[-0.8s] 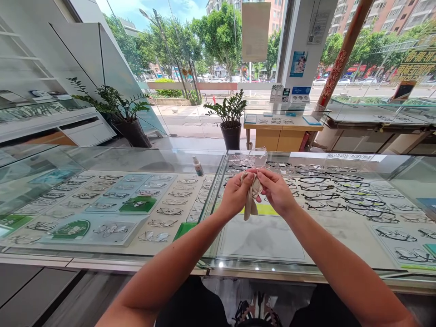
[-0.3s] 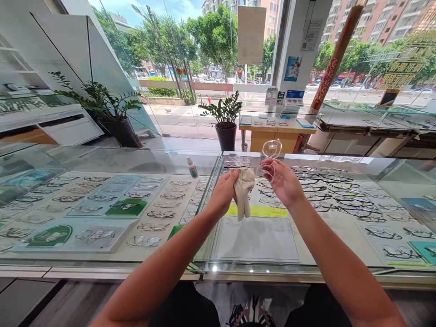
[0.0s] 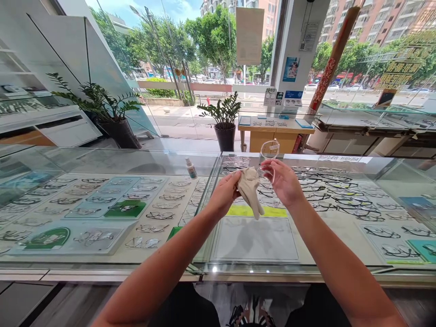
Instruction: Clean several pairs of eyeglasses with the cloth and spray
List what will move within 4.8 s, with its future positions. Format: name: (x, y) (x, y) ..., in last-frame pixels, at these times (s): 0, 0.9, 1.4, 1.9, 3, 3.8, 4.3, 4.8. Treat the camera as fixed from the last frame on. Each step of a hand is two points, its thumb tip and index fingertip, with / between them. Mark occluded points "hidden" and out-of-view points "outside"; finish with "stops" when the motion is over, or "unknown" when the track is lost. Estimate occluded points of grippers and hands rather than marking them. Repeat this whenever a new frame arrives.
clear-framed eyeglasses: (269, 160) (263, 168) (276, 158) (272, 161) (260, 179) (256, 116) (264, 115) (265, 114)
beige cleaning cloth: (250, 189) (261, 192) (267, 218) (261, 215) (264, 236) stops
left hand: (245, 170)/(247, 176) (262, 187)/(266, 201) (269, 195)/(267, 211) (264, 190)/(260, 204) (258, 194)/(252, 166) (247, 127)/(223, 102) (249, 128)/(236, 107) (251, 128)/(237, 106)
right hand: (270, 163)/(266, 163) (265, 172)/(258, 170) (278, 159)/(274, 163) (278, 165)/(272, 170) (270, 184)/(272, 194) (270, 135)/(288, 104) (277, 126)/(292, 110) (278, 126)/(292, 111)

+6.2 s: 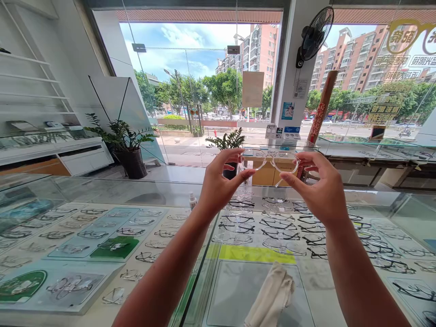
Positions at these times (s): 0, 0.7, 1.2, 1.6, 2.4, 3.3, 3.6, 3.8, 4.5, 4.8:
left hand: (256, 172)/(246, 152) (257, 170)/(246, 150) (259, 171)/(246, 152) (260, 172)/(247, 153) (256, 171)/(247, 153) (256, 170)/(246, 150) (255, 170)/(245, 148) (256, 170)/(243, 149) (258, 170)/(242, 151) (253, 169)/(238, 147)
right hand: (281, 173)/(293, 157) (282, 171)/(290, 153) (282, 172)/(289, 154) (282, 173)/(289, 154) (279, 172)/(291, 155) (279, 171)/(289, 153) (279, 170)/(290, 151) (277, 171)/(287, 151) (294, 160)/(289, 155) (294, 161)/(293, 161)

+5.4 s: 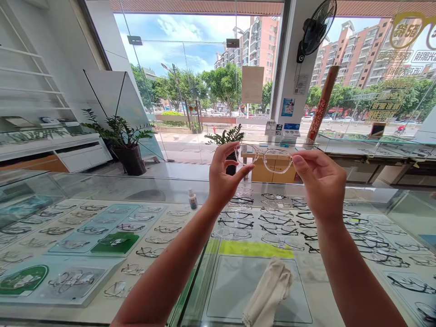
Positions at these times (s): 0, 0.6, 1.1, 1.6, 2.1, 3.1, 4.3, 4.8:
clear-framed eyeglasses: (263, 157) (266, 159) (266, 158) (268, 172) (264, 179) (261, 170) (276, 177) (231, 217)
left hand: (254, 168)/(239, 145) (258, 169)/(243, 147) (260, 168)/(244, 148) (264, 180)/(263, 158) (263, 190)/(262, 162) (264, 174)/(259, 174) (282, 182)/(277, 181) (236, 225)/(232, 226)
right hand: (293, 159)/(293, 157) (300, 154)/(297, 155) (295, 154)/(292, 155) (275, 172)/(274, 173) (269, 182)/(267, 182) (265, 179)/(262, 180) (334, 159)/(350, 183) (294, 176)/(303, 191)

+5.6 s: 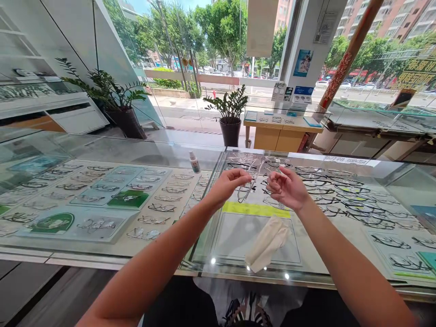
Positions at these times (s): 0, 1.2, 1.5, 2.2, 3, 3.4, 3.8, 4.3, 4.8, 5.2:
clear-framed eyeglasses: (251, 179) (256, 181) (256, 182) (255, 181) (251, 177) (248, 175) (254, 182) (257, 183) (246, 172) (241, 168)
left hand: (252, 177)/(246, 182) (256, 182)/(250, 186) (258, 183)/(252, 186) (258, 183)/(250, 187) (253, 179)/(247, 183) (252, 176)/(246, 180) (257, 182)/(251, 186) (260, 186)/(254, 189) (251, 172)/(244, 177) (245, 168)/(240, 173)
right hand: (279, 167)/(274, 179) (267, 192)/(273, 181) (262, 192)/(271, 183) (254, 188)/(259, 189) (282, 167)/(283, 168) (266, 183)/(267, 183) (257, 184)/(268, 194) (256, 182)/(273, 190) (263, 178)/(281, 184) (263, 175)/(284, 185)

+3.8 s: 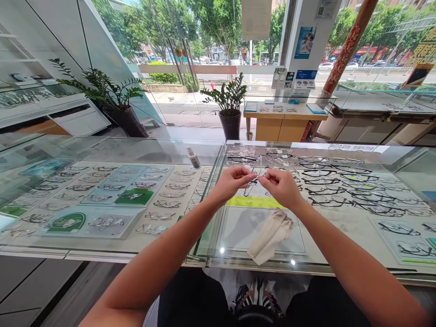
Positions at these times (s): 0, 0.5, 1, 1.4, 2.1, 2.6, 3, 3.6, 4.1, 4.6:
clear-framed eyeglasses: (255, 175) (258, 176) (246, 165) (241, 162) (254, 169) (260, 167) (278, 158) (274, 164) (261, 179) (254, 184)
small spray bottle: (193, 158) (193, 158) (193, 158) (193, 158) (193, 158) (193, 158) (193, 158) (220, 166) (235, 176) (240, 179)
left hand: (257, 176)/(252, 180) (261, 180)/(255, 182) (251, 166)/(245, 171) (245, 162)/(240, 167) (257, 174)/(250, 178) (247, 165)/(242, 163) (202, 157)/(188, 150) (215, 144)/(226, 169) (237, 158)/(240, 181) (245, 164)/(244, 182)
right hand: (258, 178)/(270, 187) (257, 176)/(275, 183) (265, 171)/(283, 176) (263, 167)/(286, 177) (248, 186)/(252, 174) (257, 179)/(255, 176) (270, 168)/(265, 167) (272, 168)/(264, 177) (259, 178)/(252, 187) (255, 181)/(247, 190)

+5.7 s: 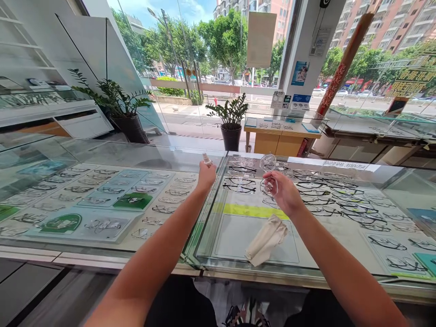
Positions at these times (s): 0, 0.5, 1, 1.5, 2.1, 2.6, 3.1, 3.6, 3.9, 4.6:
clear-framed eyeglasses: (268, 174) (269, 175) (272, 173) (280, 166) (279, 166) (282, 167) (274, 170) (267, 174) stops
beige cleaning cloth: (266, 240) (266, 240) (266, 240) (266, 240) (267, 240) (267, 200) (265, 195) (259, 198) (261, 197) (259, 192)
right hand: (272, 173)/(267, 177) (273, 171)/(268, 175) (275, 170)/(269, 173) (284, 165)/(278, 168) (283, 165)/(277, 169) (285, 165)/(279, 169) (275, 170)/(268, 173) (268, 174)/(262, 178) (268, 175)/(262, 179) (264, 176)/(257, 179)

